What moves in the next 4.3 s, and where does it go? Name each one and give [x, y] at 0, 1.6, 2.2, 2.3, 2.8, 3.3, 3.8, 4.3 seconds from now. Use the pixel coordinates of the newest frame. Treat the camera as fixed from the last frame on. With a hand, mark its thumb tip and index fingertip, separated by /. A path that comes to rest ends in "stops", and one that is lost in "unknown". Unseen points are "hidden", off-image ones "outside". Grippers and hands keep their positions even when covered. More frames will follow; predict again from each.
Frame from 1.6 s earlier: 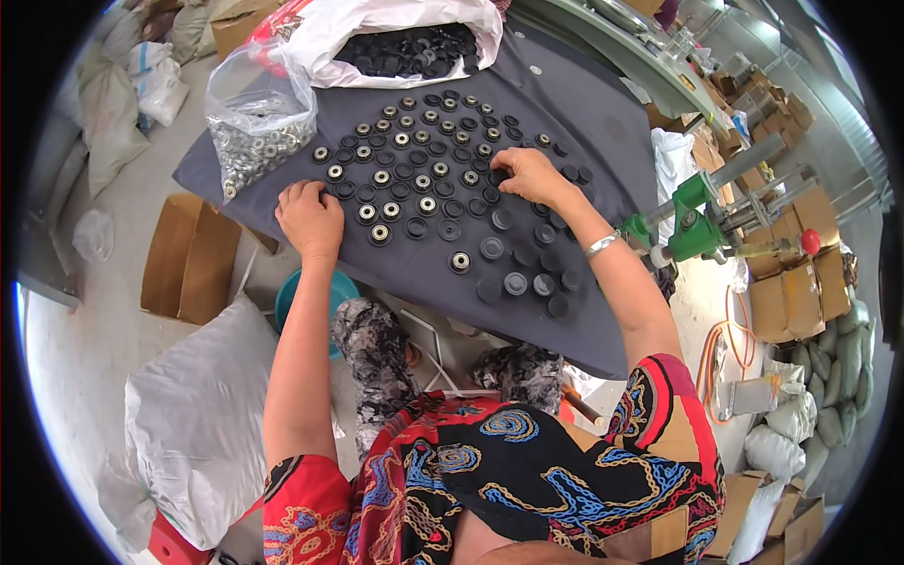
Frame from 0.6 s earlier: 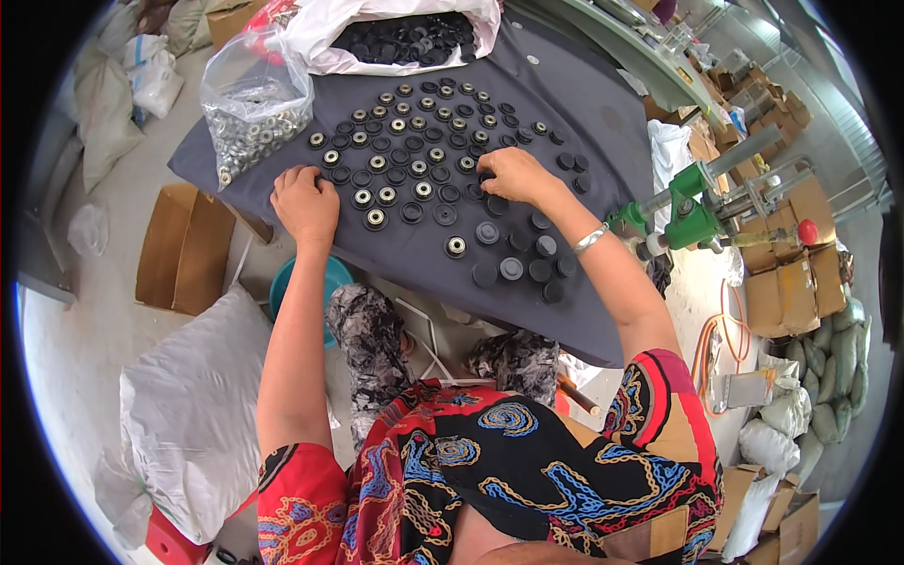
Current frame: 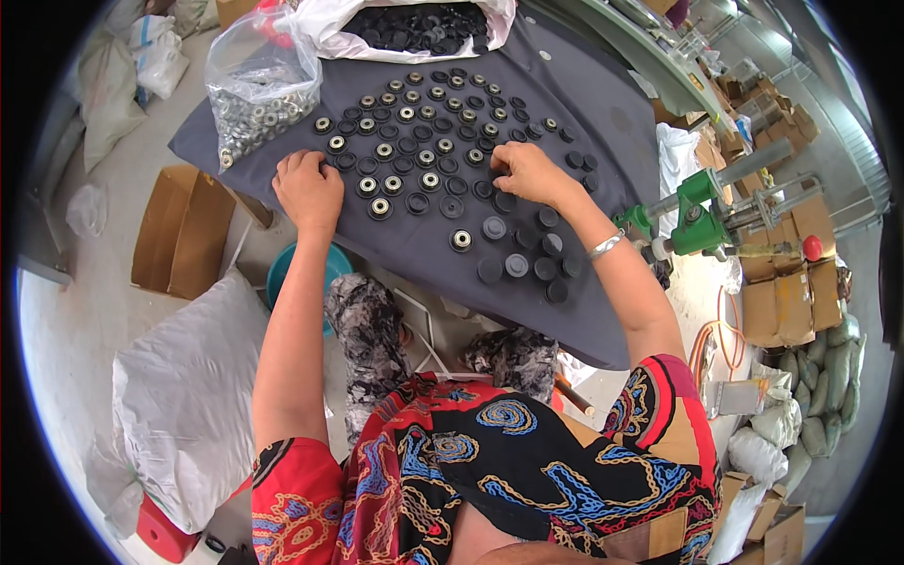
black plastic cap: [501, 168] [488, 166] [481, 162] stops
black plastic cap: [483, 189] [483, 189] [487, 190] [482, 192] [444, 177] [435, 181] stops
right hand: [499, 183]/[499, 168] [485, 184]/[488, 163] [479, 200]/[478, 183] [485, 206]/[483, 190] [445, 192]/[441, 167] [441, 189]/[441, 167] [449, 217]/[456, 199] [446, 220]/[441, 200]

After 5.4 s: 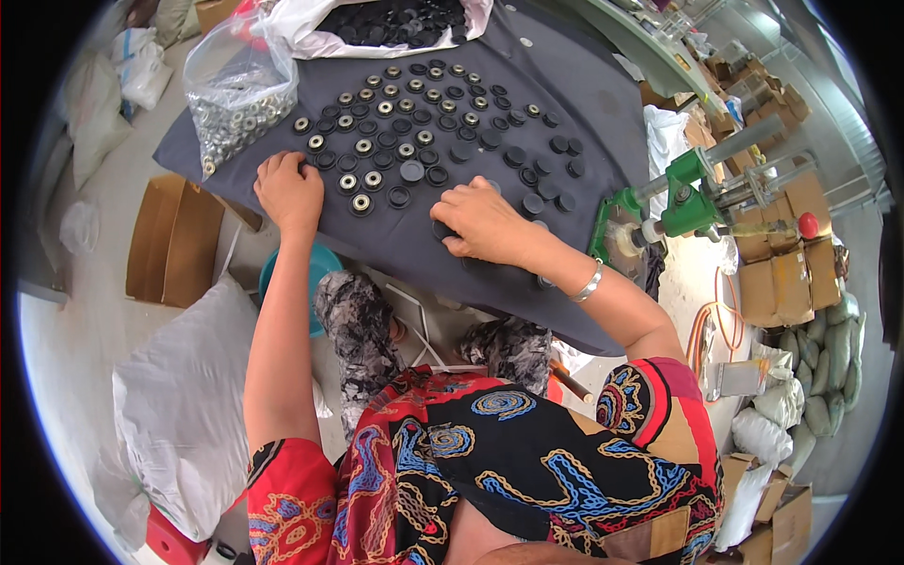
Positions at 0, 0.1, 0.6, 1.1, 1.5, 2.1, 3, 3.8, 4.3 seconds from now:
black plastic cap: hidden hidden [498, 125] [512, 125] [518, 134] [536, 109] hidden hidden hidden
black plastic cap: [499, 90] [499, 90] [499, 90] [499, 90] [499, 90] [499, 90] [495, 85] [480, 73] [483, 71]
right hand: [454, 239]/[443, 221] [453, 238]/[445, 219] [512, 128]/[492, 119] [512, 137]/[511, 121] [517, 145]/[519, 127] [538, 114]/[534, 101] [495, 96]/[499, 86] [485, 88]/[488, 73] [485, 81]/[495, 70]

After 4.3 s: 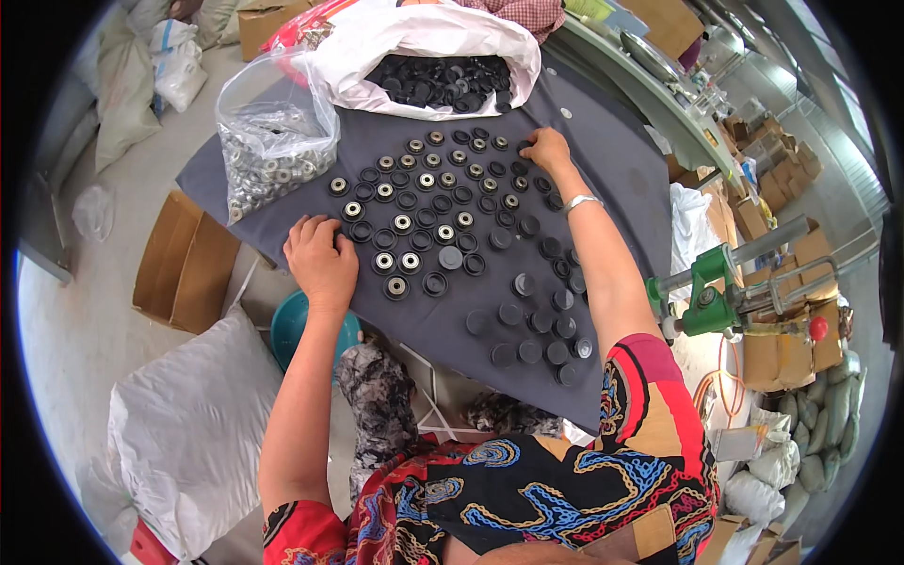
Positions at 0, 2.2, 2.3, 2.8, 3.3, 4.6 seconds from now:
black plastic cap: [524, 145] [515, 160] [515, 162] [517, 164] [516, 165] [524, 148]
right hand: [522, 153]/[532, 141] [515, 169]/[519, 155] [516, 171]/[516, 156] [512, 170]/[514, 160] [512, 177]/[509, 158] [509, 207]/[514, 193]

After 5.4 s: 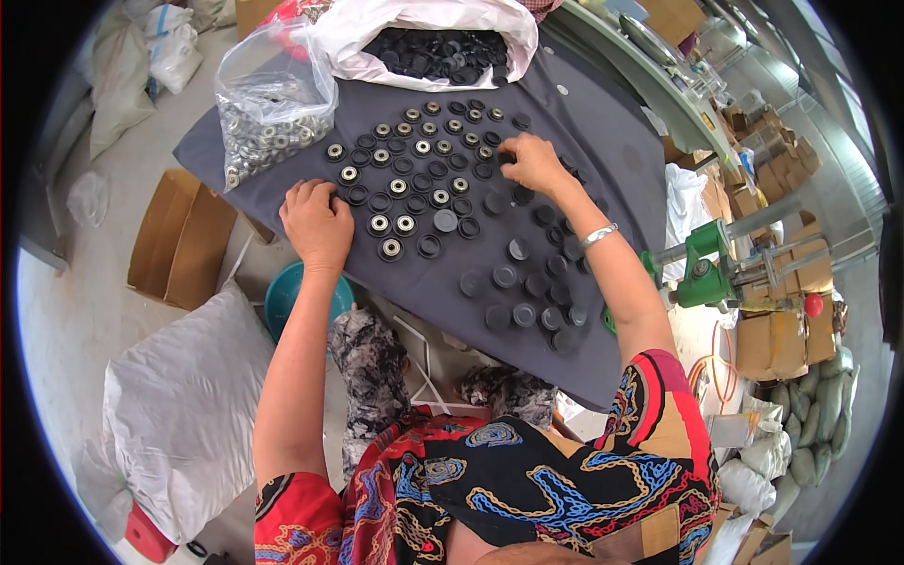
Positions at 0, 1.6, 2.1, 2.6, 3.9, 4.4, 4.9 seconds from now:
black plastic cap: [506, 157] [498, 137] [475, 134] [481, 139] stops
black plastic cap: hidden hidden hidden hidden [497, 110] [489, 101] [481, 93]
right hand: [505, 170]/[501, 152] [498, 145]/[496, 129] [477, 144]/[473, 129] [485, 181]/[479, 164] [495, 120]/[496, 105] [490, 111]/[481, 94] [481, 104]/[480, 89]

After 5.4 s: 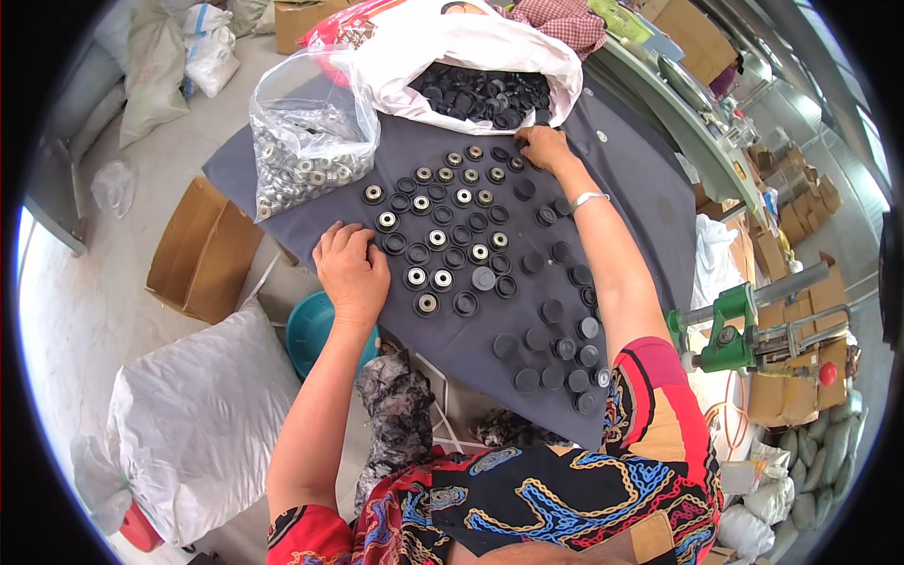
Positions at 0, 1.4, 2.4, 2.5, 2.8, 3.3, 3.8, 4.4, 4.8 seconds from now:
black plastic cap: [521, 143] hidden hidden hidden hidden [540, 163] stops
black plastic cap: hidden hidden hidden hidden [497, 209] [495, 201] [509, 209] [498, 164] [499, 170]
right hand: [523, 154]/[516, 136] [488, 150]/[493, 135] [488, 162]/[487, 145] [489, 164]/[487, 146] [494, 180]/[489, 162] [489, 213]/[501, 204] [511, 223]/[503, 203] [496, 174]/[497, 154] [493, 240]/[493, 220]

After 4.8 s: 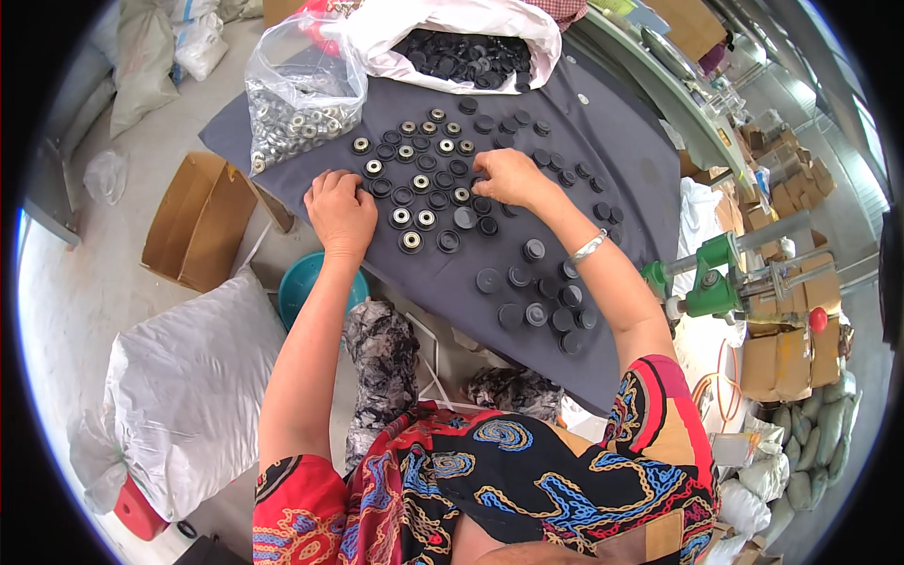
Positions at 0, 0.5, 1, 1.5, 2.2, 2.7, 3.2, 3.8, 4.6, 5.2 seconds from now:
black plastic cap: [482, 205] [482, 198] [479, 191] [486, 184] [490, 165] [495, 164] [495, 164] hidden hidden hidden
black plastic cap: [487, 226] [487, 226] [487, 226] [487, 226] [487, 226] [486, 226] [490, 227] [471, 142] [477, 144] [482, 145]
right hand: [478, 191]/[478, 173] [484, 198]/[482, 181] [482, 198]/[478, 183] [485, 195]/[478, 174] [494, 177]/[488, 158] [488, 228]/[490, 208] [489, 239]/[485, 218] [473, 154]/[472, 136] [465, 179]/[454, 158] [470, 186]/[461, 171]

